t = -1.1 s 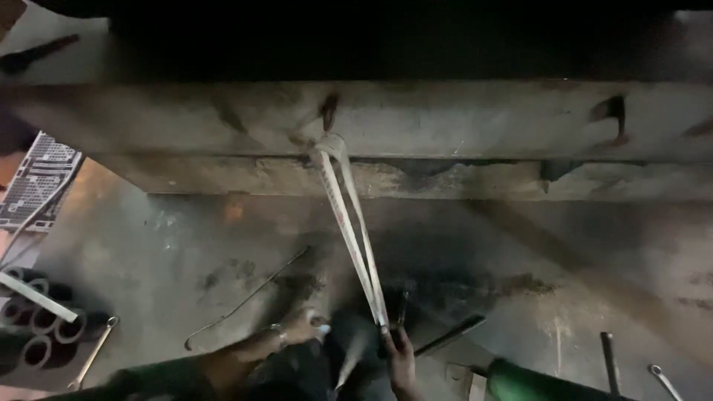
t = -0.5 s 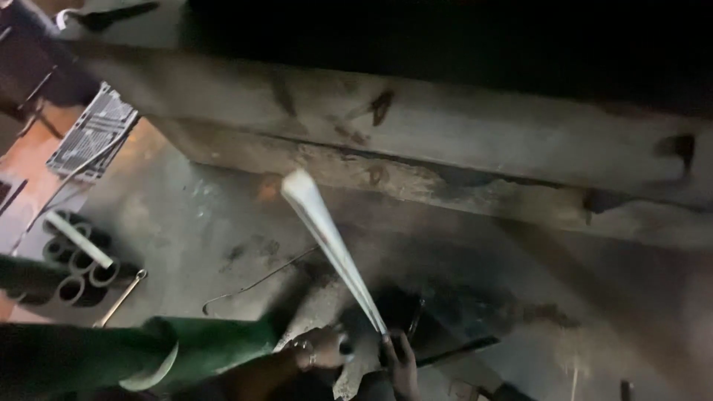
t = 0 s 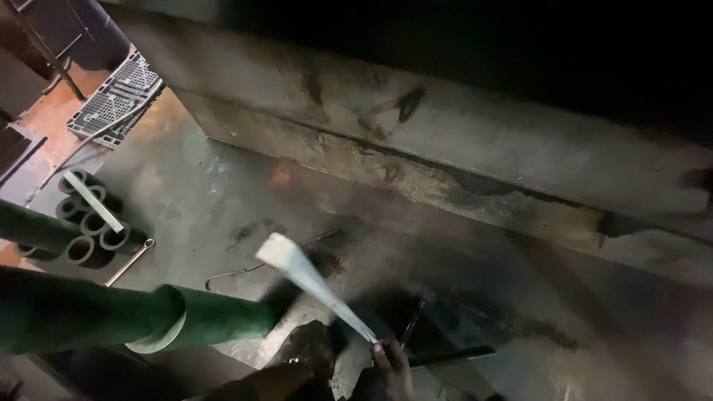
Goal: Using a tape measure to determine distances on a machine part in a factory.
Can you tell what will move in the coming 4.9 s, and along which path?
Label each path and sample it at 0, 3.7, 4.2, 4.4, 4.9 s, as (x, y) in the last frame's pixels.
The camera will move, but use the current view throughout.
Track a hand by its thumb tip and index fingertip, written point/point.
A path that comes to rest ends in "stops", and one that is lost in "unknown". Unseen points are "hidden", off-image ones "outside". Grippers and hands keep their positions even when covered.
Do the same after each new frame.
tape measure with white blade: (378, 349) (377, 343) (394, 323) (412, 323) (410, 323)
right hand: (378, 342)/(378, 346) (376, 342)/(374, 341) (389, 319)/(394, 314) (411, 320)/(409, 315) (414, 319)/(411, 313)

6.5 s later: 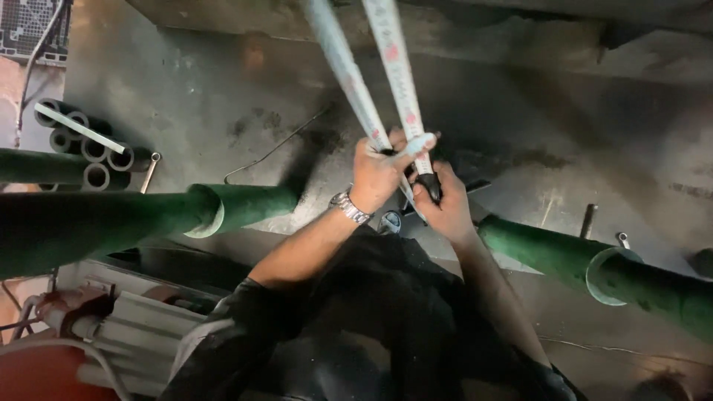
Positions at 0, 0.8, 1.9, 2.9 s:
tape measure with white blade: (428, 185) (461, 213) (522, 218) (542, 203)
left hand: (430, 145)/(428, 143) (361, 111)/(367, 109) (400, 99)/(391, 95) (391, 109)/(378, 114)
right hand: (419, 185)/(423, 168) (461, 205)/(451, 212) (527, 201)/(515, 206) (553, 186)/(540, 185)

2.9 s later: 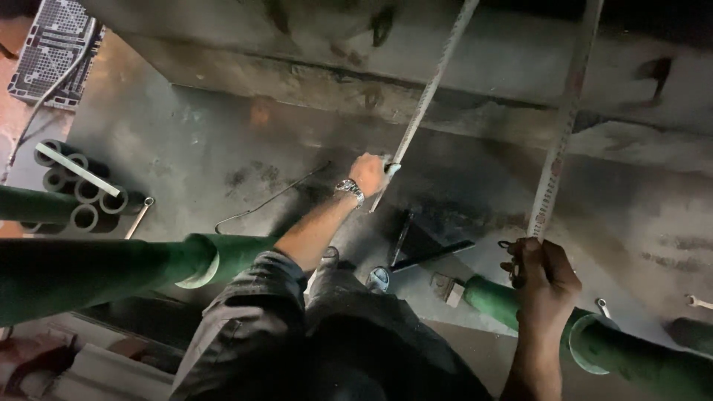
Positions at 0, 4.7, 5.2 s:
left hand: (388, 168)/(376, 170) (305, 307)/(310, 315) (312, 279)/(310, 284)

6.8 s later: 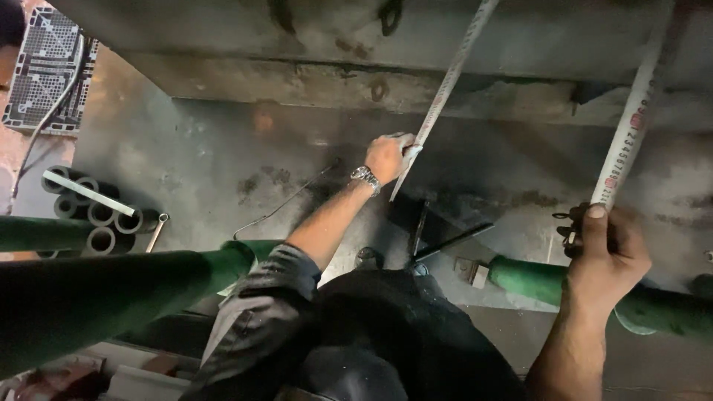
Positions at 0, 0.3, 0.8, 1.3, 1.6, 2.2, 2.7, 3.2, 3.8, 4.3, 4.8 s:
tape measure with white blade: (583, 227) (585, 222) (589, 220) (582, 218) (581, 218) (567, 224) (567, 228) (567, 225) (559, 221) (550, 225) (551, 225)
left hand: (417, 145)/(414, 141) (419, 145)/(413, 140) (419, 144)/(412, 138) (420, 145)/(411, 138) (420, 146)/(411, 141) (423, 147)/(415, 142) (424, 147)/(416, 142) (424, 148)/(413, 144) (422, 151)/(413, 147) (415, 161)/(404, 151) (416, 161)/(407, 153)
right hand: (597, 209)/(588, 213) (599, 202)/(593, 203) (607, 199)/(597, 201) (600, 196)/(594, 198) (597, 196)/(592, 198) (588, 203)/(581, 205) (587, 206)/(576, 206) (588, 203)/(576, 204) (579, 201)/(567, 200) (570, 204)/(555, 207) (569, 203)/(553, 205)

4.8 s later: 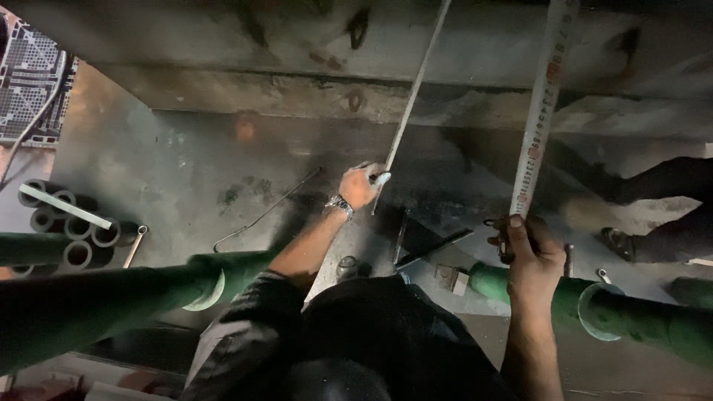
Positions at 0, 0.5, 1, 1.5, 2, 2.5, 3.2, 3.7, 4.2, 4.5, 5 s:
left hand: (388, 175)/(380, 168) (388, 176)/(382, 169) (390, 174)/(384, 169) (390, 175)/(385, 167) (388, 172)/(382, 167) (388, 169)/(384, 163) (388, 169)/(383, 162) (384, 171)/(382, 161) (389, 167)/(383, 161) (388, 166)/(382, 160) (390, 157)/(385, 152)

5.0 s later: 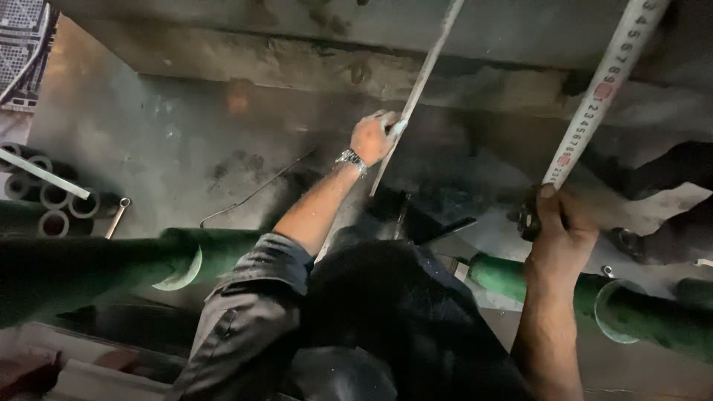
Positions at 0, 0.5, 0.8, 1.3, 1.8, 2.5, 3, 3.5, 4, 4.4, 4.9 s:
tape measure with white blade: (535, 214) (531, 215) (532, 217) (529, 217) (525, 219) (524, 224) stops
right hand: (545, 191)/(536, 199) (542, 193)/(537, 194) (544, 196)/(539, 196) (541, 197)/(536, 198) (539, 201)/(535, 201) (538, 207)/(532, 205) (536, 208)/(533, 205) (535, 207)/(530, 205) stops

